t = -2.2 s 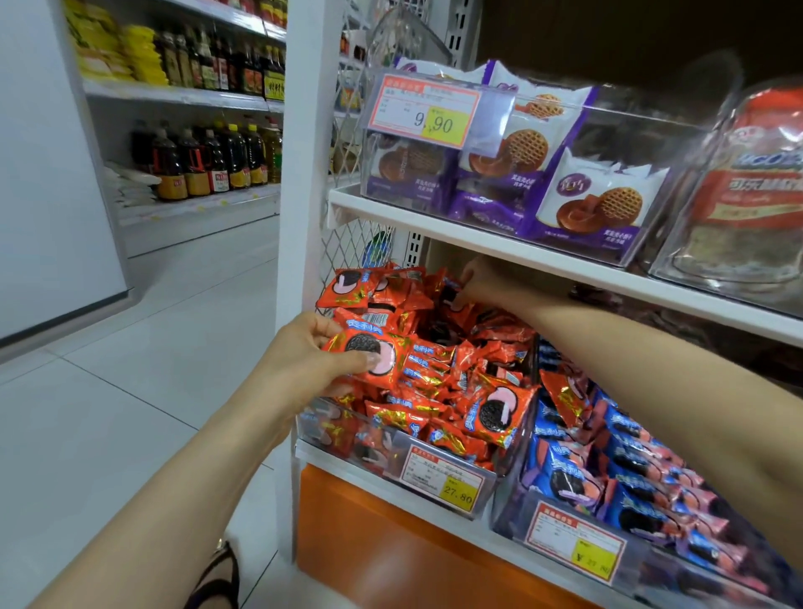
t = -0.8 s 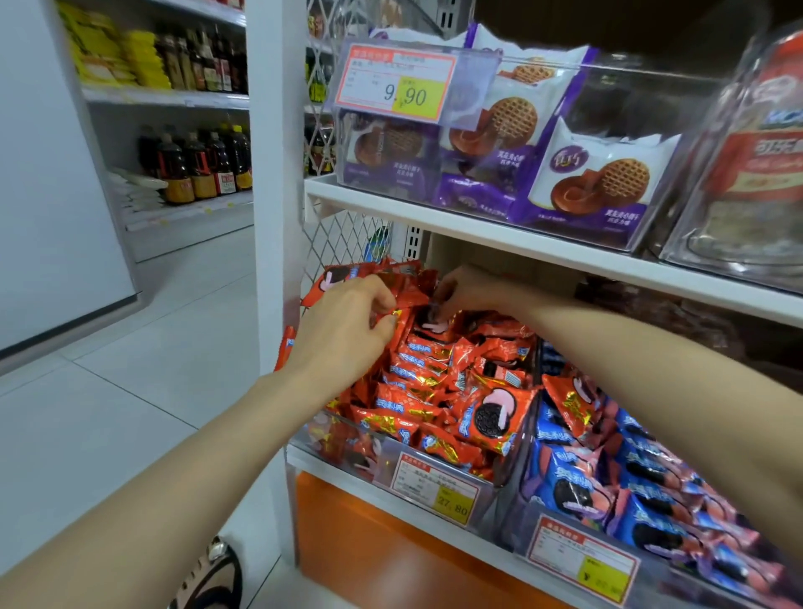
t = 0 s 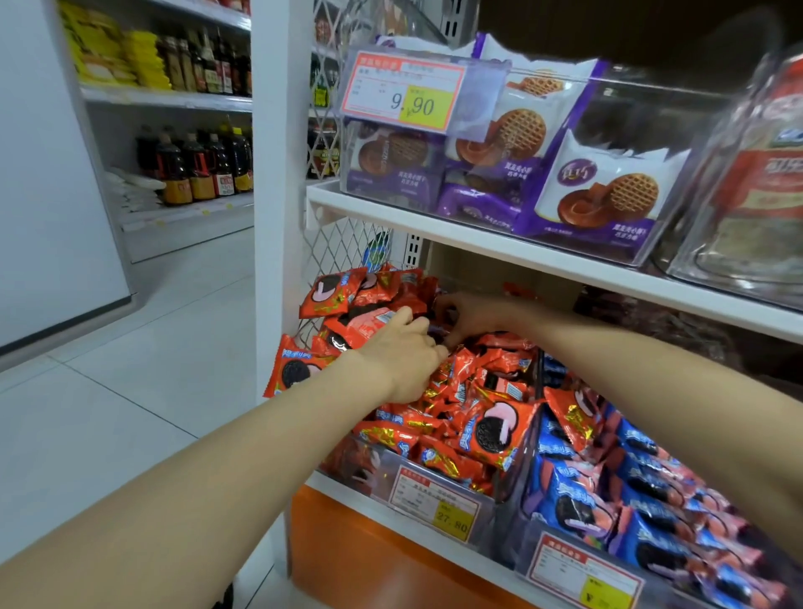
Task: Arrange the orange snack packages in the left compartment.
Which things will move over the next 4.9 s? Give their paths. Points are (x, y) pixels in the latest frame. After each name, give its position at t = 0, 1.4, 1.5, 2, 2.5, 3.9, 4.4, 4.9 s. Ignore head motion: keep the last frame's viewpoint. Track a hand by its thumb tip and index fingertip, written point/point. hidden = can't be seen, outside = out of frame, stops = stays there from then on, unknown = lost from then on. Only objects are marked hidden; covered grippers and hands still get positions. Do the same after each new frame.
orange cookie packet: (438, 334) (428, 347) (428, 347) hidden hidden hidden hidden hidden
orange cookie packet: (299, 370) (337, 375) (347, 373) (422, 335) (457, 303) hidden hidden hidden
orange cookie packet: (331, 293) (331, 293) (331, 293) (331, 293) (366, 290) (468, 319) (465, 311) (463, 306)
left hand: (431, 362)/(446, 343) (332, 398)/(333, 350) (347, 393)/(346, 348) (428, 352)/(415, 293) (347, 305)/(345, 275) (432, 325)/(449, 296) (366, 344)/(355, 293) (367, 340)/(356, 292)
right hand: (442, 348)/(431, 311) (436, 357)/(437, 336) (436, 355)/(438, 332) (423, 335)/(418, 317) (461, 298)/(460, 287) (465, 294)/(455, 305) unknown

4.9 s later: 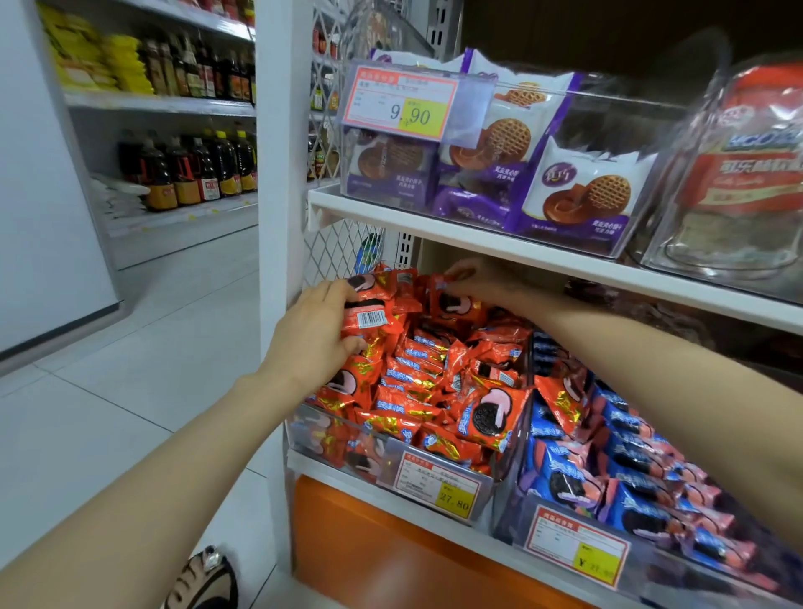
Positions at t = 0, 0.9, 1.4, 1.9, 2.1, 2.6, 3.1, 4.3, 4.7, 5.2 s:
orange cookie packet: (455, 301) (433, 318) (436, 324) hidden hidden hidden hidden hidden hidden hidden
orange cookie packet: (369, 316) (375, 321) (459, 290) (435, 319) (432, 325) (426, 325) hidden hidden hidden hidden
orange cookie packet: (365, 285) (365, 285) (394, 289) (385, 295) (384, 289) (387, 285) (448, 313) (424, 339) hidden hidden
orange cookie packet: hidden hidden hidden hidden hidden hidden (392, 290) (384, 283) (420, 308) (424, 345)
left hand: (367, 336)/(356, 290) (373, 309)/(362, 304) (398, 293)/(384, 261) (363, 312)/(358, 272) (376, 308)/(366, 259) (396, 296)/(364, 284) (371, 286)/(363, 263) (366, 259)/(365, 251) (399, 289)/(399, 291) (376, 301)/(378, 293)
right hand: (443, 286)/(442, 276) (438, 318)/(430, 294) (445, 290)/(445, 288) (427, 319)/(430, 297) (437, 334)/(438, 309) (437, 320)/(438, 314) (453, 298)/(448, 289) (426, 334)/(430, 318) (422, 288)/(413, 283) (424, 342)/(418, 322)

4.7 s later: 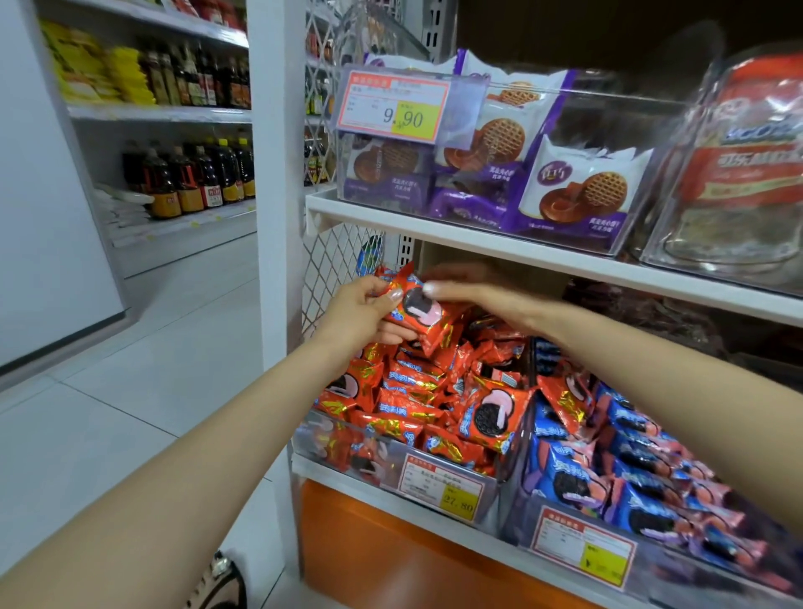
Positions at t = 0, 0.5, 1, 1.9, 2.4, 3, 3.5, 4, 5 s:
orange cookie packet: (420, 310) (426, 347) (430, 351) (440, 353) hidden hidden hidden hidden hidden
orange cookie packet: hidden hidden hidden (499, 302) (475, 325) (435, 376) (430, 367) (432, 373) hidden
orange cookie packet: hidden hidden (497, 352) (497, 352) (495, 352) (492, 351) (493, 351) (483, 325) (451, 383)
orange cookie packet: (491, 416) (491, 416) (491, 416) (491, 416) (491, 416) (491, 416) (491, 416) (491, 416) (489, 352)
left hand: (399, 292)/(399, 293) (376, 304)/(378, 296) (411, 355)/(443, 340) (442, 309)/(446, 318) (464, 330)/(457, 309) (432, 354)/(444, 338) (430, 354)/(439, 323) (480, 336)/(461, 313) (482, 363)/(478, 336)
right hand: (421, 290)/(412, 285) (425, 344)/(419, 324) (440, 317)/(440, 310) (524, 313)/(506, 286) (509, 328)/(497, 286) (503, 348)/(486, 335) (498, 349)/(492, 328) (492, 320)/(493, 313) (499, 364)/(491, 330)

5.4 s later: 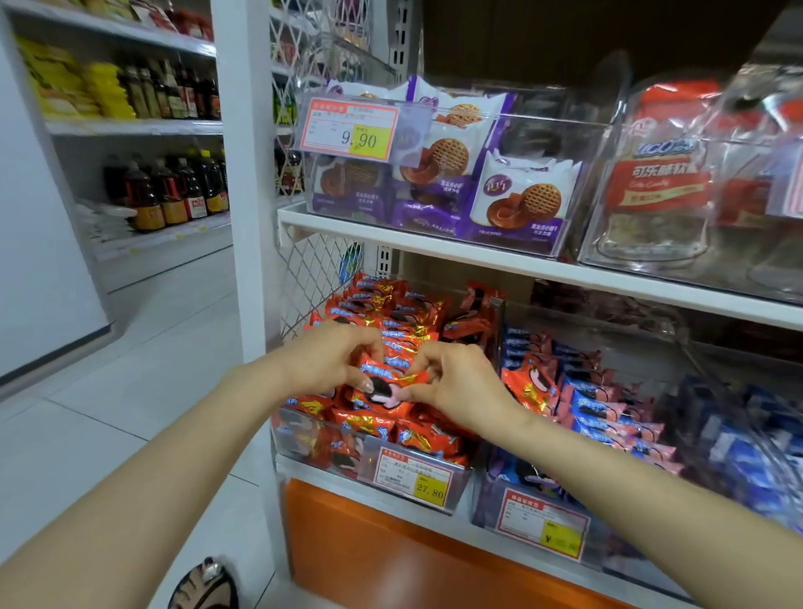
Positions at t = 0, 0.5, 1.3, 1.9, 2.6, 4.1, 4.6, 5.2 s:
orange cookie packet: hidden hidden (474, 301) (475, 302) (465, 327) hidden hidden hidden
orange cookie packet: hidden hidden hidden (392, 323) (394, 285) (396, 297) (412, 294) (471, 315)
left hand: (377, 385)/(386, 359) (364, 417)/(366, 363) (438, 333)/(431, 284) (402, 311)/(382, 295) (397, 282)/(388, 260) (389, 286)/(389, 273) (402, 297)/(389, 271) (407, 332)/(387, 296)
right hand: (389, 397)/(413, 380) (400, 369)/(406, 354) (476, 308)/(487, 280) (475, 305)/(478, 291) (461, 342)/(455, 315) (469, 307)/(477, 297) (459, 280)/(473, 275) (471, 321)/(473, 300)

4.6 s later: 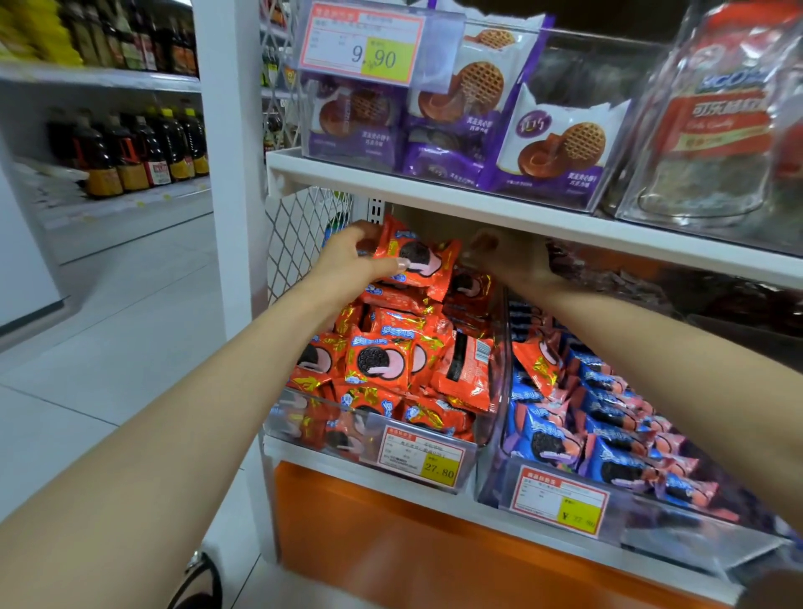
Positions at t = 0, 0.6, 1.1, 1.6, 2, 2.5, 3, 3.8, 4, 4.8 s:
orange cookie packet: (378, 362) (378, 362) (378, 362) (378, 362) (380, 361) (417, 282) (484, 283) (466, 312) hidden hidden
orange cookie packet: (465, 367) (465, 367) (465, 367) (465, 367) (465, 367) (465, 367) (465, 367) (465, 367) (465, 364) (484, 287)
orange cookie packet: (417, 260) (471, 286) (470, 294) hidden hidden hidden hidden hidden hidden hidden
orange cookie packet: (394, 299) (399, 290) (419, 273) (481, 281) (463, 296) (469, 302) hidden hidden hidden hidden
left hand: (406, 262)/(389, 234) (409, 302)/(385, 264) (415, 292)/(416, 241) (416, 298)/(401, 282) (378, 376)/(382, 337) (418, 291)/(407, 271) (452, 320)/(437, 292) (432, 341)/(433, 320) (414, 328)/(413, 307) (460, 389)/(458, 327)
right hand: (462, 248)/(474, 244) (472, 292)/(473, 270) (474, 271)/(484, 256) (477, 282)/(485, 259) (460, 296)/(475, 280) (469, 259)/(473, 255) (479, 281)/(489, 264) (459, 294)/(464, 275) (452, 337)/(443, 317) (487, 276)/(507, 271)

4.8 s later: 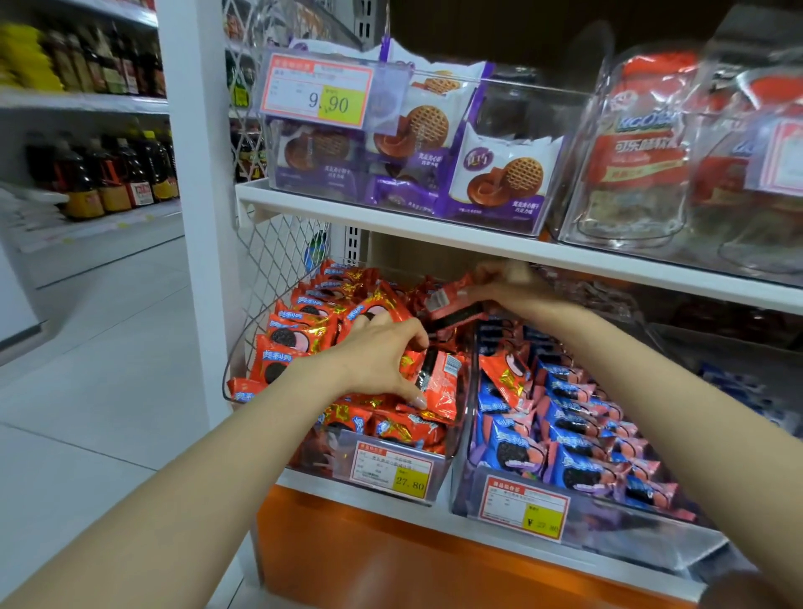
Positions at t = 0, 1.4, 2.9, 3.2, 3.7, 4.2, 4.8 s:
orange cookie packet: (450, 304) (439, 302) (438, 330) (438, 330) hidden hidden hidden
orange cookie packet: (437, 380) (437, 380) (461, 301) (470, 304) (452, 313) (433, 365) (429, 374)
orange cookie packet: hidden hidden (431, 386) (438, 379) (381, 285) (359, 292) (365, 283)
left hand: (430, 403)/(428, 343) (439, 310)/(419, 281) (438, 375)/(437, 318) (441, 405)/(446, 345) (402, 306)/(372, 262) (385, 309)/(347, 270) (384, 295)/(353, 256)
right hand: (455, 293)/(473, 289) (461, 291)/(461, 268) (461, 294)/(470, 268) (465, 298)/(476, 278) (449, 306)/(460, 281) (440, 372)/(427, 344) (437, 377)/(428, 352)

